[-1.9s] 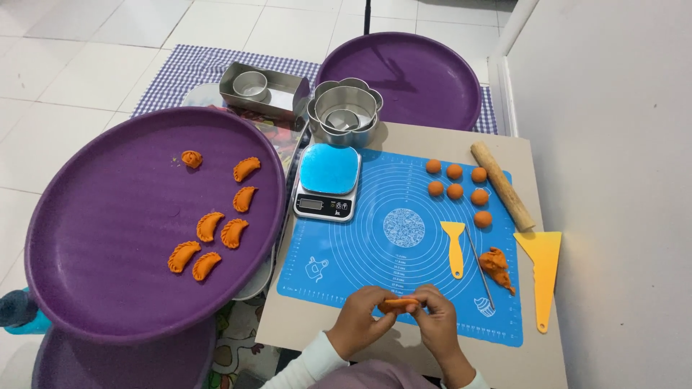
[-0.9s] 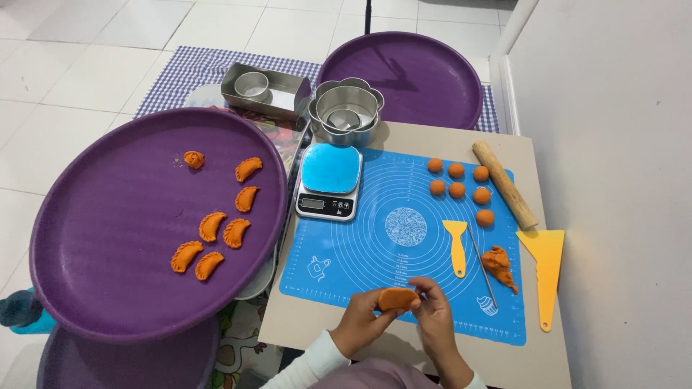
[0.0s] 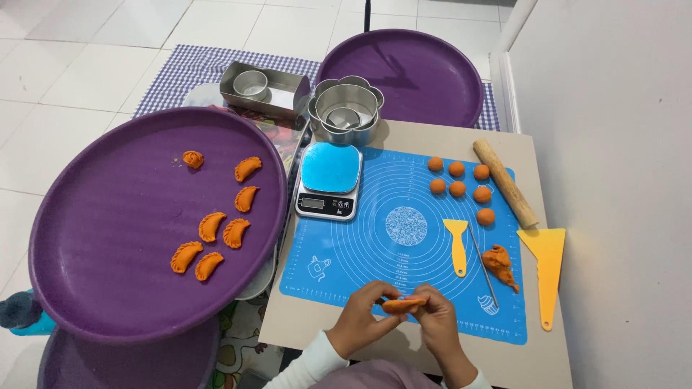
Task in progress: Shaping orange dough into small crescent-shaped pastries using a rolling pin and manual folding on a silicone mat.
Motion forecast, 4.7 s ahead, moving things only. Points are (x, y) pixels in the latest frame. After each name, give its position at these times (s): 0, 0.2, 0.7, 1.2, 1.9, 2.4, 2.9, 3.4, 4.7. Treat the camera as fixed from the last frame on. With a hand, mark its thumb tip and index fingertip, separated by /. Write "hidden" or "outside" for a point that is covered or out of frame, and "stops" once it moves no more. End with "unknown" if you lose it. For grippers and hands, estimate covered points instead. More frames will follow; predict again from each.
flat orange dough disc: (403, 306) (398, 300) (400, 292) (404, 240) (402, 250) (398, 252) (404, 246) stops
wooden rolling pin: (506, 184) (506, 184) (506, 184) (506, 184) (506, 173) (504, 176) (406, 240) (411, 244) (404, 241)
left hand: (402, 319)/(399, 299) (400, 310)/(397, 308) (397, 304)/(397, 295) (393, 247)/(391, 230) (407, 278)/(410, 251) (414, 298)/(408, 266) (376, 222)/(373, 208) (389, 223)/(380, 204) (389, 218)/(375, 189)
right hand: (408, 304)/(407, 304) (405, 302)/(398, 297) (408, 293)/(402, 290) (416, 241)/(417, 234) (498, 201)/(505, 189) (505, 196)/(520, 176) (420, 257)/(413, 239) (421, 229)/(423, 212) (415, 222)/(424, 200)

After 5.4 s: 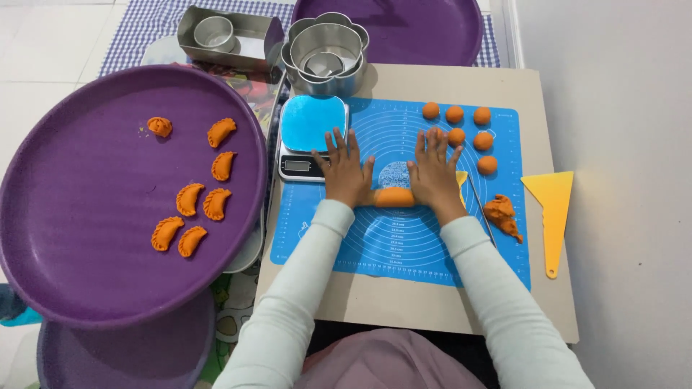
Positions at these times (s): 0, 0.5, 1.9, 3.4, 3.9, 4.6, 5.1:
flat orange dough disc: (394, 198) (395, 223) stops
wooden rolling pin: (394, 198) (396, 223) (415, 225) (399, 217) (402, 239) (401, 199) (401, 219)
left hand: (373, 158)/(351, 131) (377, 218)/(366, 189) (347, 215)/(343, 194) (382, 199)/(358, 174) (386, 256)/(368, 219) (386, 172)/(371, 143) (382, 210)/(369, 181)
right hand: (409, 161)/(421, 131) (419, 217)/(424, 186) (430, 245)/(437, 225) (413, 200)/(420, 173) (420, 251)/(432, 220) (419, 174)/(429, 148) (415, 214)/(425, 184)

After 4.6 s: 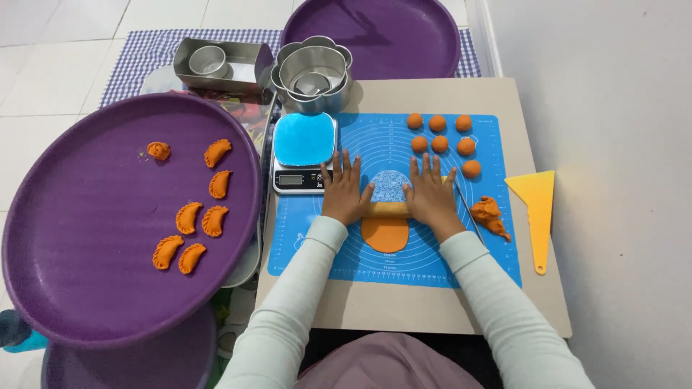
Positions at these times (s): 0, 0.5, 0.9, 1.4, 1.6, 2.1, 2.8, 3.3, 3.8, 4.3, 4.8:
wooden rolling pin: (390, 210) (390, 228) (396, 252) (470, 240) (460, 237) (456, 230) (382, 240) (380, 231) (380, 208) (380, 231) (381, 229)
left hand: (373, 184)/(357, 157) (371, 221)/(357, 193) (354, 217)/(355, 211) (380, 213)/(377, 196) (380, 216)/(382, 213) (368, 221)/(361, 199) (351, 220)/(334, 198) (360, 206)/(339, 182) (359, 169)/(334, 147) (362, 217)/(338, 193) (362, 215)/(340, 188)
right hand: (405, 184)/(413, 158) (404, 223)/(411, 193) (414, 257)/(409, 245) (471, 263)/(481, 249) (464, 259)/(472, 246) (460, 254)/(466, 241) (394, 248)/(396, 231) (393, 224)/(396, 198) (388, 178)/(403, 151) (394, 217)/(404, 194) (396, 217)/(405, 194)

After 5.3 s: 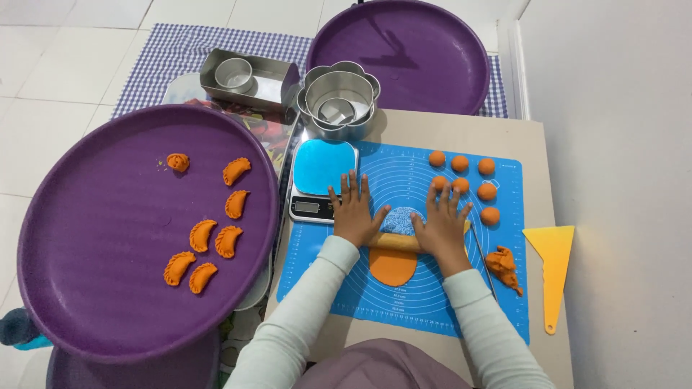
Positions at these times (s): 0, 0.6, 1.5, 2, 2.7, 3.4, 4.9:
flat orange dough disc: (393, 261) (393, 261) (393, 261) (395, 262) (402, 276) (396, 252) (399, 265)
wooden rolling pin: (400, 242) (397, 263) (458, 274) (488, 274) (493, 272) stops
left hand: (390, 207)/(364, 177) (388, 258)/(361, 221) (375, 250)/(371, 229) (397, 240)/(397, 237) (401, 266)/(402, 260) (371, 268)/(355, 242) (385, 259)/(381, 237)
right hand: (413, 213)/(433, 184) (413, 251)/(421, 225) (469, 301)/(472, 289) (480, 307)/(480, 285) (484, 307)/(482, 288) (482, 302)/(480, 287) (481, 297)/(480, 291)

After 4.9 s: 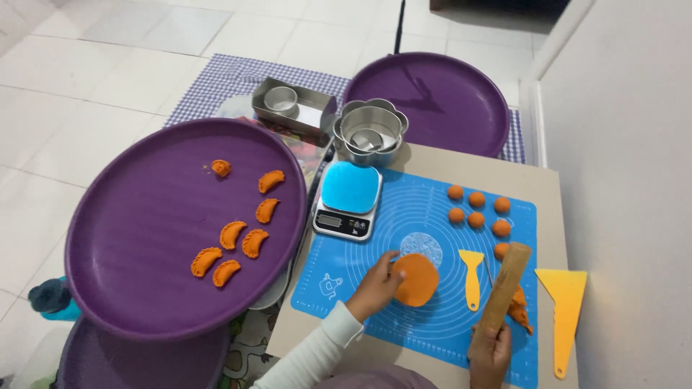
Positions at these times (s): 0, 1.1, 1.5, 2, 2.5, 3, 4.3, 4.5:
wooden rolling pin: (502, 297) (418, 292) (419, 286) (424, 265) (423, 303) (520, 304) (424, 277) (417, 288)
left hand: (401, 274)/(399, 254) (393, 279)/(384, 258) (400, 264)/(391, 235) (407, 235)/(392, 205) (397, 278)/(397, 269) (413, 259)/(419, 245) (372, 265)/(362, 241) (388, 276)/(384, 250)
right hand: (492, 325)/(490, 320) (438, 304)/(431, 284) (431, 278)/(442, 249) (439, 231)/(460, 210) (441, 315)/(442, 297) (496, 324)/(502, 314) (441, 300)/(446, 281) (431, 303)/(432, 283)

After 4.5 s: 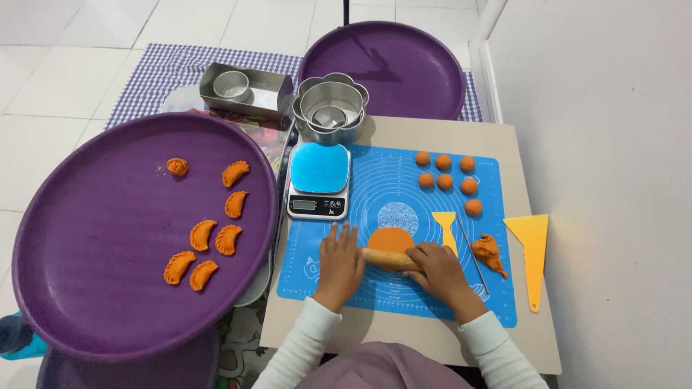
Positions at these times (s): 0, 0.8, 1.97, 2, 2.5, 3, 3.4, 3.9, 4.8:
wooden rolling pin: (394, 260) (391, 240) (393, 236) (393, 236) (389, 262) (393, 231) (389, 252) (393, 237) (413, 254)
left hand: (364, 254)/(356, 229) (381, 228)/(368, 198) (382, 223)/(363, 191) (382, 223)/(363, 192) (378, 280)/(359, 243) (384, 219)/(365, 188) (378, 259)/(363, 225) (382, 230)/(364, 199) (343, 244)/(345, 225)
right hand: (409, 272)/(407, 253) (403, 228)/(409, 206) (401, 218)/(416, 191) (401, 218)/(416, 191) (404, 269)/(415, 238) (401, 212)/(416, 186) (402, 254)/(409, 225) (401, 220)/(414, 196) (431, 271)/(436, 257)

